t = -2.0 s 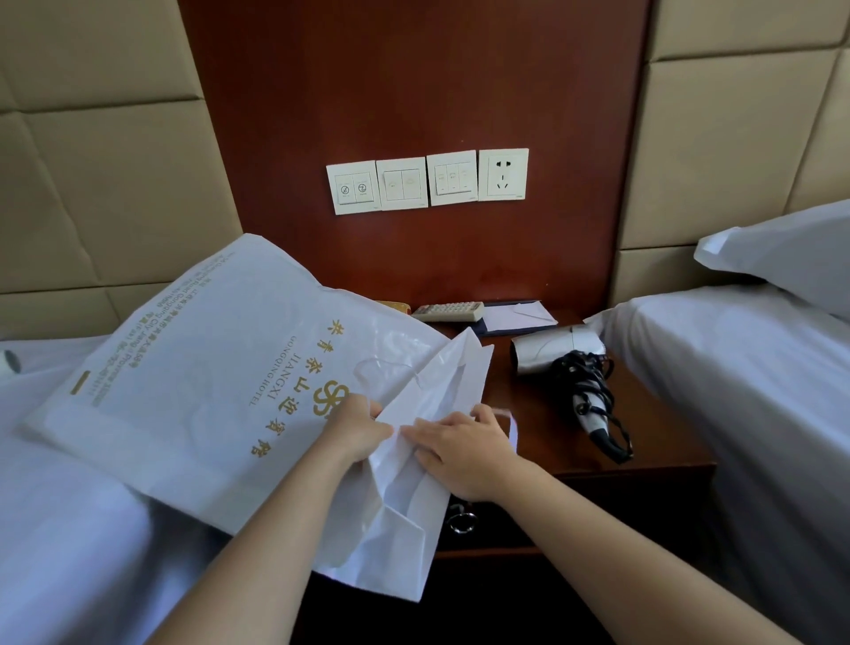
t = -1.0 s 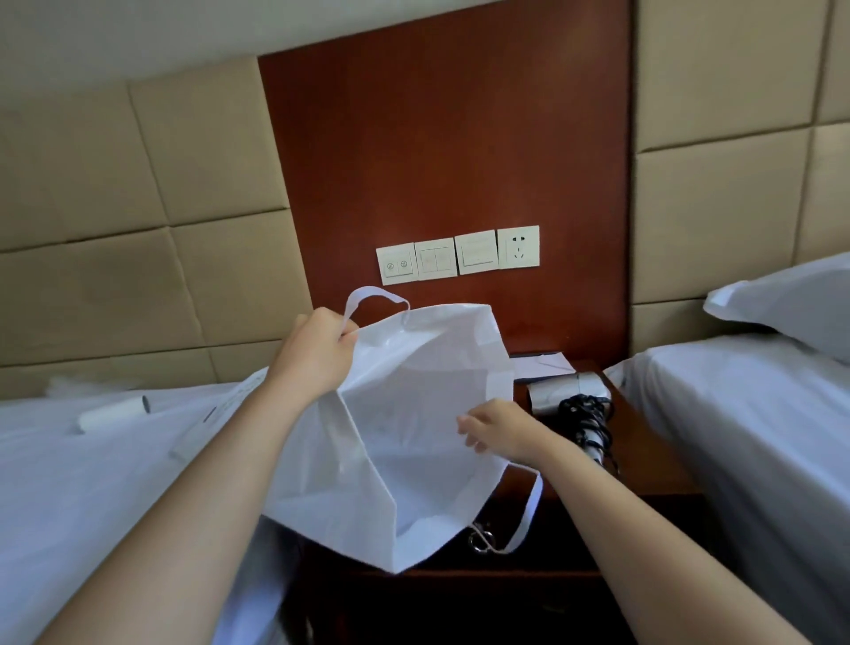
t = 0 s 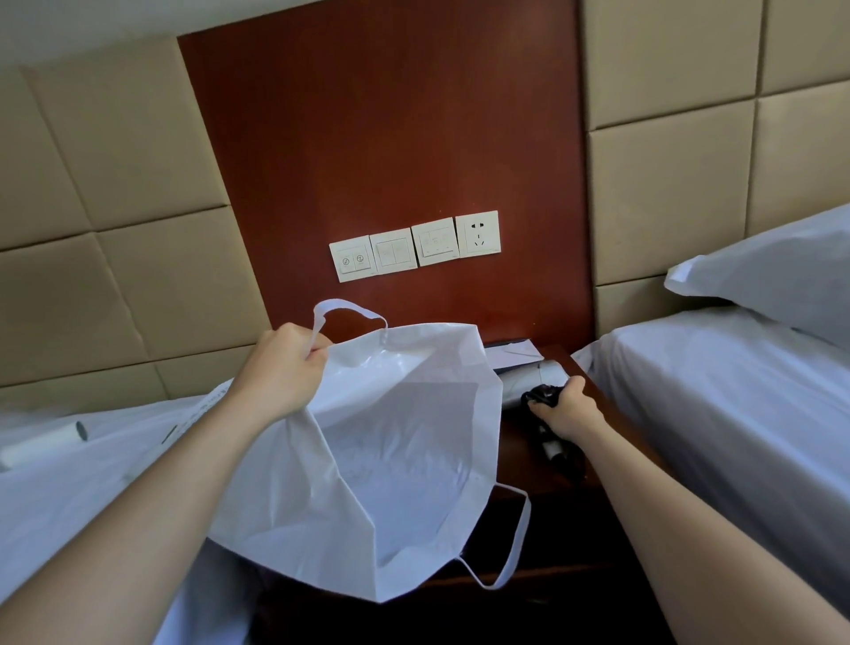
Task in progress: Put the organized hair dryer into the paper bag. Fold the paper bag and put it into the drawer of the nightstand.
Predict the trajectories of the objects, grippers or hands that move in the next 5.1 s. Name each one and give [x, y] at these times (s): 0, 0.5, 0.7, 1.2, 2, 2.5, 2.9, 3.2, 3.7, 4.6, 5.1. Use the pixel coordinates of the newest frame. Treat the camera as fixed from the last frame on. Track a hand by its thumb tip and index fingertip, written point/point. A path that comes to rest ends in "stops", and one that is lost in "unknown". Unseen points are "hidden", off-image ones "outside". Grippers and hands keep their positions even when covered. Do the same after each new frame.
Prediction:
white paper bag with gold logo: [352, 459] [353, 450] [344, 435] [377, 431] [399, 423] [369, 437] [347, 454] [338, 507] outside [406, 559] [407, 571]
silver hair dryer with black cord: [542, 403] [527, 398] [511, 359] [494, 353] [386, 412] [375, 429] [348, 429] [279, 458] hidden hidden hidden
left hand: [306, 345]/[301, 362] [291, 335]/[287, 347] [269, 323]/[273, 334] [315, 317]/[322, 328] [306, 278]/[278, 300] [271, 248]/[271, 297] [256, 266]/[270, 297] [266, 301]/[307, 319] [281, 604]/[331, 551] [306, 621]/[306, 633] outside
right hand: [530, 401]/[565, 395] [519, 382]/[539, 401] [515, 350]/[517, 367] [514, 334]/[497, 349] [383, 395]/[391, 403] [366, 422]/[404, 428] [351, 439]/[346, 451] [342, 458]/[347, 472] [442, 543]/[444, 573] [517, 528]/[514, 534] [535, 573]/[541, 585]

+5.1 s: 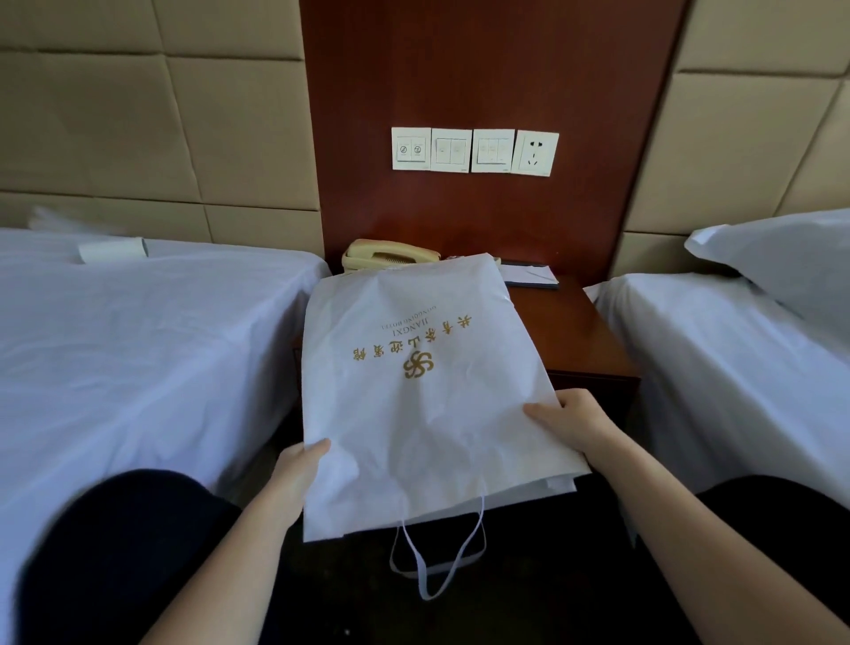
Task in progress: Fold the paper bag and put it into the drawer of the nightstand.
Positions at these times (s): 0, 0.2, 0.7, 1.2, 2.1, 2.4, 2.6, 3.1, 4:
white paper bag with gold logo: [428, 392] [422, 397] [413, 391] [408, 390] [394, 298] [409, 285] [412, 285] [413, 299] [407, 302]
left hand: [328, 444]/[332, 448] [298, 435]/[299, 447] [296, 428]/[256, 399] [283, 425]/[302, 414] [239, 247]/[279, 258] [283, 209]/[315, 223] [329, 221]/[336, 213] [359, 242]/[347, 250] [428, 291]/[415, 274]
right hand: [524, 409]/[525, 417] [534, 424]/[542, 432] [478, 339]/[474, 304] [550, 382]/[504, 362] [508, 310]/[499, 320] [503, 283]/[498, 288] [512, 280]/[506, 294] [481, 260]/[485, 270] [473, 266]/[475, 243]

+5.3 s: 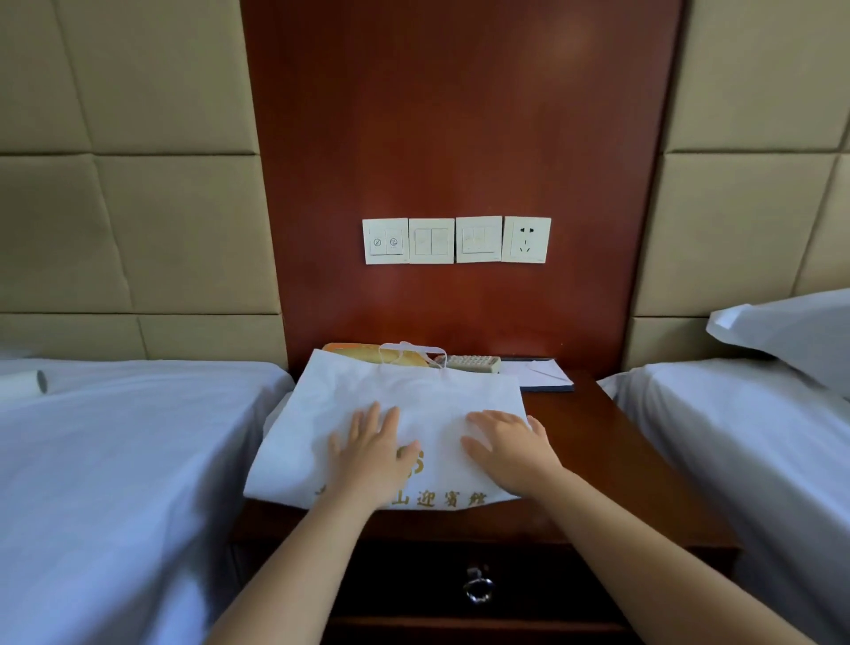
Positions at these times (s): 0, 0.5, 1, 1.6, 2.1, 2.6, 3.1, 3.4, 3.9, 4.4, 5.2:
white paper bag with gold logo: [398, 432] [402, 438] [402, 438] [402, 438] [402, 438] [402, 438] [402, 438] [401, 435] [405, 437] [424, 467] outside
wooden drawer with ring pull: [478, 582] [478, 582] [473, 566] [475, 613] outside [457, 642] stops
left hand: [413, 435]/[395, 401] [470, 590]/[457, 527] [460, 590]/[455, 522] [453, 620]/[439, 596] outside outside [385, 421]/[373, 415] [354, 409]/[300, 404] [338, 406]/[273, 430] [305, 443]/[292, 463] outside/[279, 601]
right hand: [464, 432]/[466, 416] [541, 584]/[535, 593] [478, 573]/[473, 591] outside outside outside [488, 425]/[511, 445] [457, 421]/[504, 394] [466, 414]/[516, 414] [513, 414]/[523, 413] [723, 643]/outside

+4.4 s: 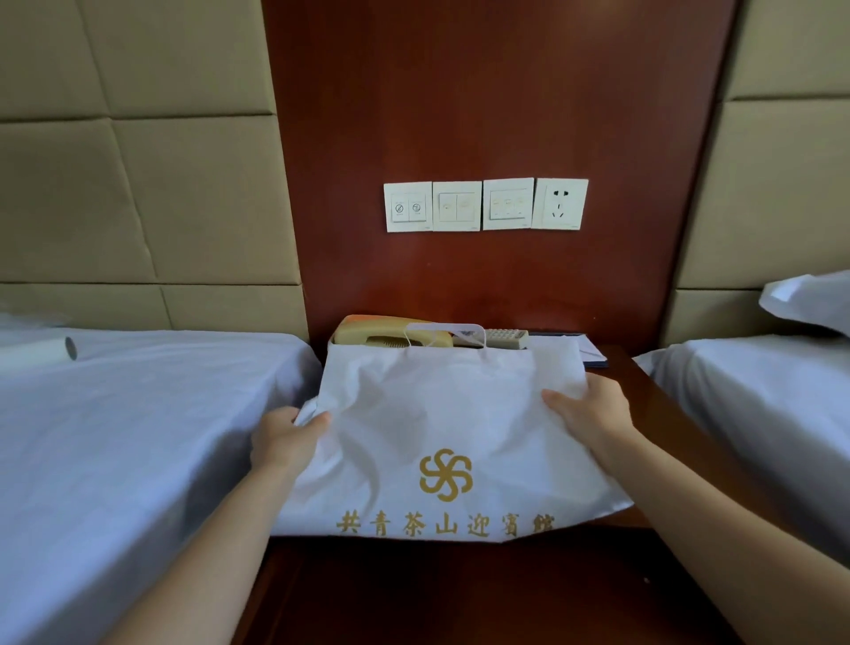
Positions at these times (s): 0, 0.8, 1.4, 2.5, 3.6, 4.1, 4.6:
white paper bag with gold logo: [448, 442] outside [541, 644] outside outside outside [515, 639]
left hand: [325, 415]/[311, 434] outside/[298, 573] [331, 573]/[358, 567] outside/[513, 588] outside/[478, 552] [538, 608]/[468, 552] [503, 597]/[483, 541]
right hand: [543, 389]/[554, 388] [792, 644]/outside [711, 607]/[714, 634] outside/[548, 590] [510, 595]/[531, 558] [535, 559]/[536, 550] outside/[557, 569]

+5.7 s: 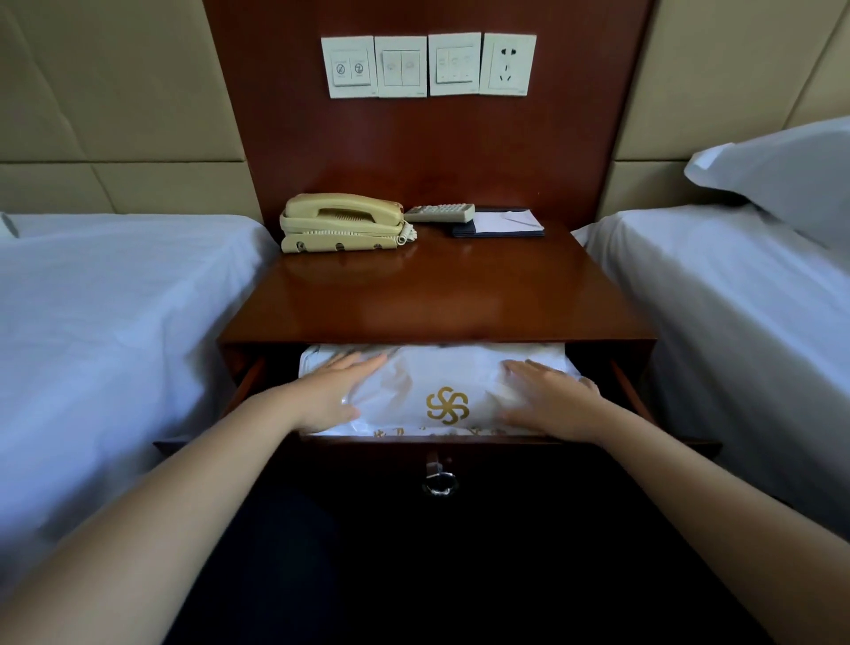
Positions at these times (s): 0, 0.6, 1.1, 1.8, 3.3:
white paper bag with gold logo: [442, 392] [443, 383] [443, 370] [444, 362] hidden
wooden drawer with ring pull: [440, 455] [440, 448] [439, 415] [438, 403] [437, 367]
left hand: [359, 409]/[383, 345] [437, 383]/[427, 349] [430, 407]/[404, 388] [436, 391]/[418, 360] [426, 346]/[415, 304]
right hand: [488, 404]/[501, 372] [443, 414]/[440, 363] [447, 396]/[474, 380] [445, 384]/[471, 368] [440, 348]/[443, 301]

